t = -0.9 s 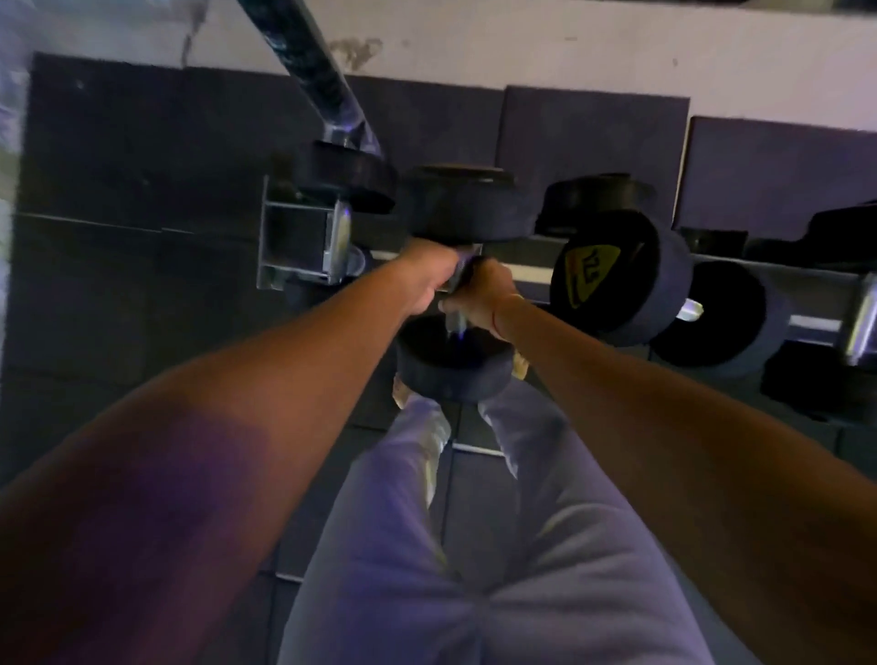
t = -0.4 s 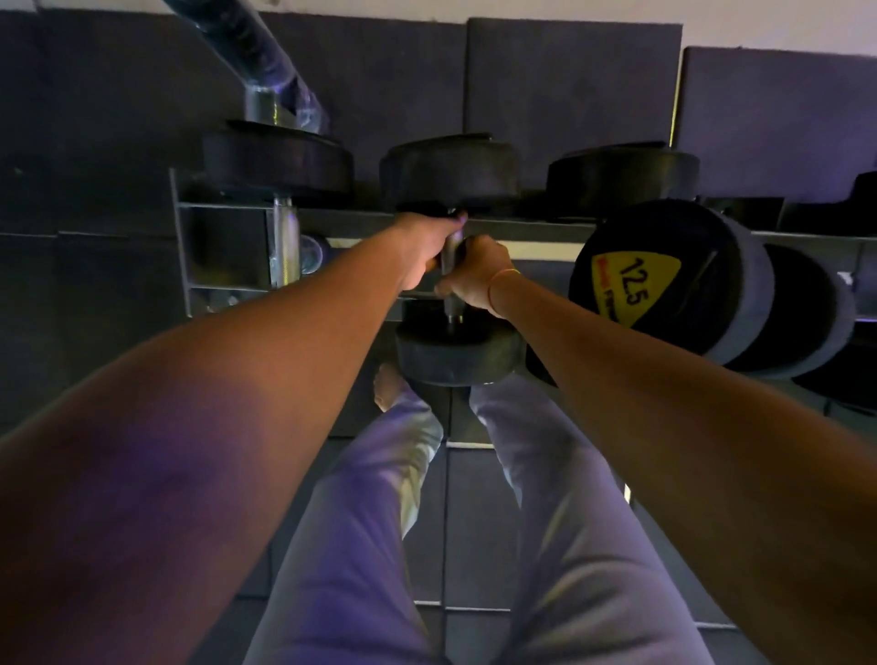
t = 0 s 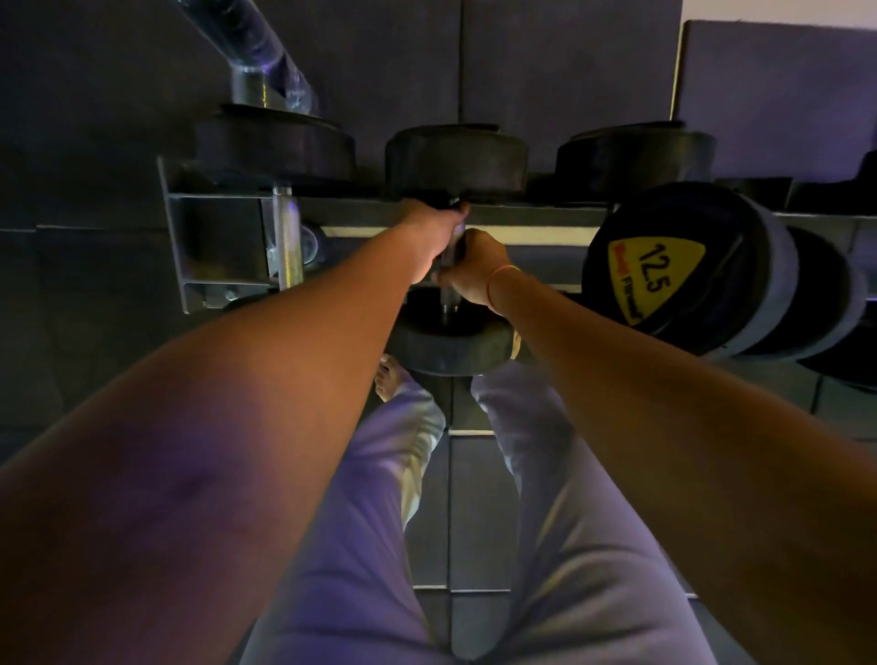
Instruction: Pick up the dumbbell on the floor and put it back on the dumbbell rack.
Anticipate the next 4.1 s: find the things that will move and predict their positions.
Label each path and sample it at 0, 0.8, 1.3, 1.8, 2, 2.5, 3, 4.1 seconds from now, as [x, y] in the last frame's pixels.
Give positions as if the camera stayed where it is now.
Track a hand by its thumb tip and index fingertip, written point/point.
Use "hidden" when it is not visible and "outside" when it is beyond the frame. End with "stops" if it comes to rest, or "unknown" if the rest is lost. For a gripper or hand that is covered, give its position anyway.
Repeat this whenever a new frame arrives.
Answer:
black dumbbell with yellow 12.5 label: [740, 281] [740, 281] [740, 281] [733, 298] [722, 292] [680, 280] [702, 285] [733, 321]
left hand: [470, 205]/[446, 213] [533, 260]/[509, 263] [865, 416]/[830, 440] [795, 316]/[730, 323] [771, 297]/[711, 307] [723, 262]/[667, 274] [737, 263]/[761, 269] [810, 297]/[750, 290]
right hand: [434, 279]/[447, 255] [516, 315]/[533, 267] [832, 406]/[836, 356] [783, 338]/[779, 302] [774, 336]/[763, 287] [734, 299]/[711, 267] [736, 309]/[722, 285] [738, 336]/[735, 324]

